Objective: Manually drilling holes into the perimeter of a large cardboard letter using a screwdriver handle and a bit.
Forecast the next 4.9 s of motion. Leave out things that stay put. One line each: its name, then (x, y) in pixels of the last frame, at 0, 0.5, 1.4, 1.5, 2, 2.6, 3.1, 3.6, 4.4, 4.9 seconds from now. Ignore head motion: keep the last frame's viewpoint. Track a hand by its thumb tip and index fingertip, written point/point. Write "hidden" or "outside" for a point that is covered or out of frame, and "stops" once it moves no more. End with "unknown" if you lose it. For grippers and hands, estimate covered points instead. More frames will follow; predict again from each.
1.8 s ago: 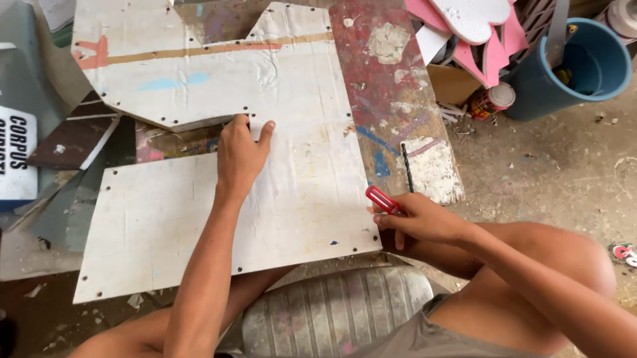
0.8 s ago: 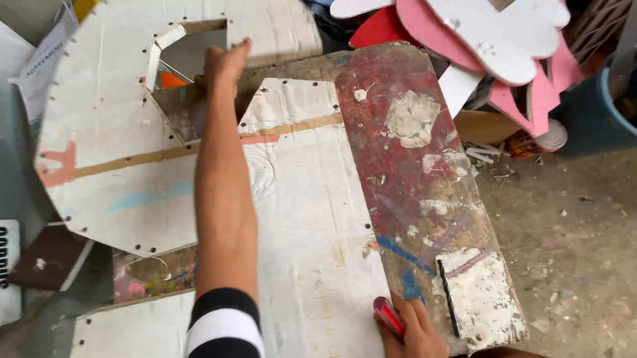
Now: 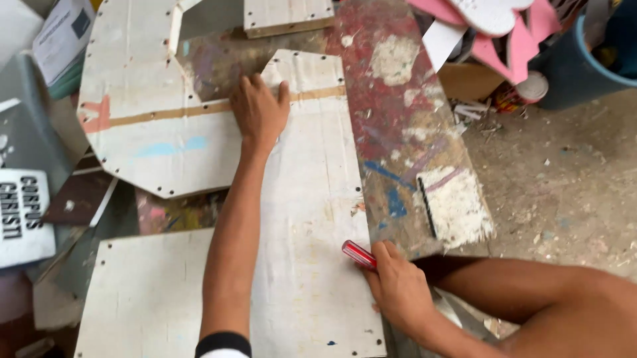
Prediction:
large white cardboard letter: (275, 193) (281, 193) (261, 205) stops
red-handled screwdriver: (360, 256) (382, 217) (384, 218) (390, 216) (388, 220) (363, 223) (354, 223) (357, 219) (353, 225) (361, 217)
left hand: (285, 84)/(260, 88) (291, 105)/(267, 104) (365, 230)/(374, 228) (365, 228)/(374, 228) (362, 225)/(369, 228) (359, 228)/(364, 227) (358, 228)/(365, 222) (362, 232)/(366, 229) (362, 234)/(362, 230) (359, 228)/(366, 223)
right hand: (363, 271)/(375, 268) (363, 226)/(360, 226) (365, 228)/(367, 219) (366, 228)/(367, 219) (363, 226)/(372, 219) (374, 201)/(358, 227) (349, 198)/(355, 208) (361, 190)/(383, 217) (355, 196)/(345, 211) (358, 175)/(360, 188)

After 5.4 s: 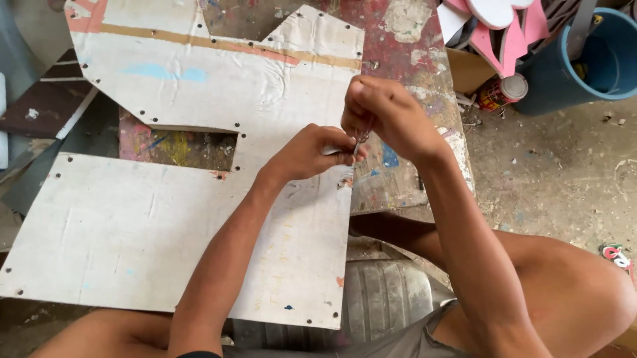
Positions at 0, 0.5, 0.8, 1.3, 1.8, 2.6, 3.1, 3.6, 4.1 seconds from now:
red-handled screwdriver: (363, 131) (371, 138) (376, 129) (377, 131) (372, 138) (369, 138) (375, 138) (380, 124) (378, 139)
left hand: (360, 164)/(364, 160) (363, 167)/(365, 160) (361, 168)/(363, 159) (367, 148)/(384, 122) (373, 151)/(375, 128) (385, 138)/(373, 129) (387, 138)/(372, 132) (377, 143)/(369, 118) (381, 150)/(375, 137)
right hand: (354, 89)/(361, 116) (370, 95)/(371, 120) (376, 124)/(416, 128) (377, 114)/(429, 144) (374, 144)/(413, 145) (376, 134)/(399, 131) (398, 145)/(381, 142) (370, 127)/(388, 117) (378, 142)/(413, 142)

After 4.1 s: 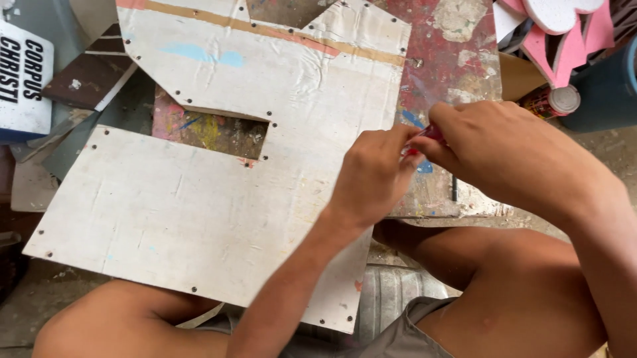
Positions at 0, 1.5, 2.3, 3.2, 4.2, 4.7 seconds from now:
red-handled screwdriver: (418, 142) (425, 148) (414, 125) (400, 105) (414, 100) (421, 97)
left hand: (419, 154)/(416, 139) (426, 152)/(420, 135) (439, 155)/(426, 139) (442, 127)/(437, 115) (429, 138)/(417, 133) (436, 117)/(436, 124)
right hand: (419, 145)/(458, 149) (428, 114)/(473, 146) (416, 79)/(466, 128) (361, 66)/(413, 102) (391, 64)/(429, 91) (383, 75)/(418, 94)

